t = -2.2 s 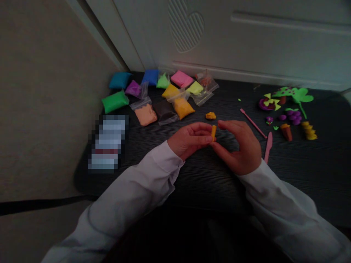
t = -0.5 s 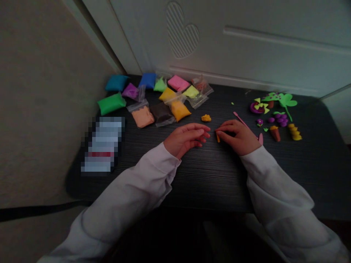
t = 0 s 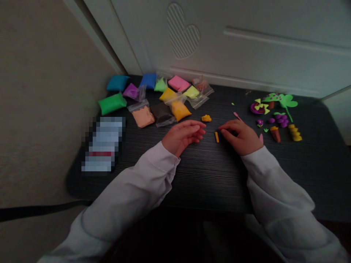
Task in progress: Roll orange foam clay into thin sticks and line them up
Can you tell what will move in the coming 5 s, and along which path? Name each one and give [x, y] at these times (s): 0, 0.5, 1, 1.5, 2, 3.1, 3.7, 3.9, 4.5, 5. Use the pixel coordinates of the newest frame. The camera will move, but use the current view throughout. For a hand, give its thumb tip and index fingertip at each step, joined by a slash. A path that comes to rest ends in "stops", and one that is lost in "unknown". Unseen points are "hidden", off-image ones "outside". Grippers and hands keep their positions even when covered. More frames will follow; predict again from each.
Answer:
lump of orange clay: [206, 118] [206, 118] [214, 121] [218, 125] [211, 124] [206, 126] [209, 116] stops
small orange clay piece: hidden hidden hidden hidden hidden [223, 128] [238, 123] [242, 125] [238, 120] [242, 125]
left hand: [201, 127]/[205, 127] [205, 127]/[208, 113] [218, 125]/[216, 120] [221, 128]/[217, 127] [219, 126]/[213, 124] [217, 127]/[214, 127] [204, 124]/[210, 114] [206, 125]/[208, 117] [208, 121]/[211, 115] [206, 121]/[212, 117]
right hand: [223, 131]/[218, 129] [225, 127]/[220, 126] [223, 128]/[220, 119] [222, 131]/[218, 127] [227, 132]/[228, 131] [226, 132]/[225, 130] [240, 127]/[241, 123] [241, 128]/[246, 128] [241, 117]/[236, 112] [245, 124]/[245, 123]

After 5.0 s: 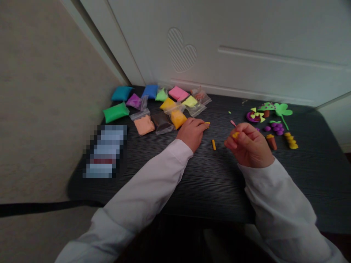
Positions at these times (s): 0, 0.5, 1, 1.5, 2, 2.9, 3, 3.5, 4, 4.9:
small orange clay piece: [235, 135] [229, 132] [230, 131] [236, 130] [233, 127] [227, 133] [225, 132] [219, 134] [211, 131] hidden
left hand: [204, 129]/[210, 126] [207, 131]/[209, 125] [207, 131]/[209, 126] [207, 130]/[209, 126] [207, 130]/[208, 127] [213, 135]/[217, 125] [219, 141]/[221, 129] [218, 139]/[221, 131] [212, 134]/[211, 128] [208, 127]/[212, 119]
right hand: [238, 134]/[238, 133] [231, 132]/[228, 128] [232, 130]/[226, 127] [238, 127]/[238, 133] [234, 128]/[234, 121] [229, 128]/[225, 133] [227, 130]/[224, 136] [221, 135]/[212, 136] [224, 133]/[217, 129] [227, 132]/[221, 128]

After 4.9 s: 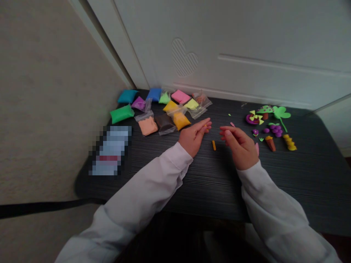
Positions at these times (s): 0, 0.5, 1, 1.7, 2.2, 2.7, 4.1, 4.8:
small orange clay piece: hidden hidden hidden [211, 134] [224, 131] [223, 132] [208, 169] [207, 168]
left hand: [208, 128]/[212, 121] [211, 127]/[211, 125] [215, 132]/[201, 130] [213, 132]/[212, 114] [190, 122]/[189, 107] unknown
right hand: [226, 132]/[221, 129] [226, 132]/[221, 129] [226, 132]/[221, 129] [214, 142]/[214, 130] [225, 136]/[223, 129] [225, 137]/[223, 128] [214, 184]/[210, 168] [207, 173]/[208, 167]

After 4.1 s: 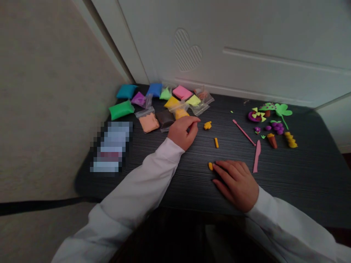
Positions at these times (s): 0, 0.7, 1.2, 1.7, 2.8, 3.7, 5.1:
right hand: [216, 181]/[212, 166] [209, 170]/[210, 164] [213, 186]/[207, 166] [214, 184]/[209, 162] [219, 176]/[215, 155] [210, 181]/[209, 160] [204, 188]/[205, 162]

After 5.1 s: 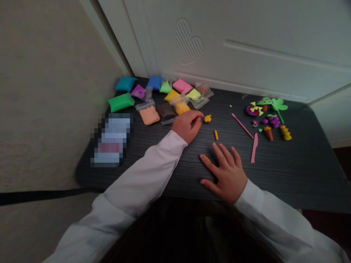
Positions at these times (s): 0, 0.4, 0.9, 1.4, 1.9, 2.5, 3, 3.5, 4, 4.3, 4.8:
small orange clay piece: [207, 159] [206, 159] [205, 160] [206, 155] [210, 153] hidden hidden [213, 154] [205, 159] [205, 157] [211, 156]
right hand: [206, 177]/[205, 153] [207, 176]/[205, 152] [206, 177]/[203, 153] [207, 175]/[205, 150] [211, 159]/[214, 153] [206, 173]/[206, 151] unknown

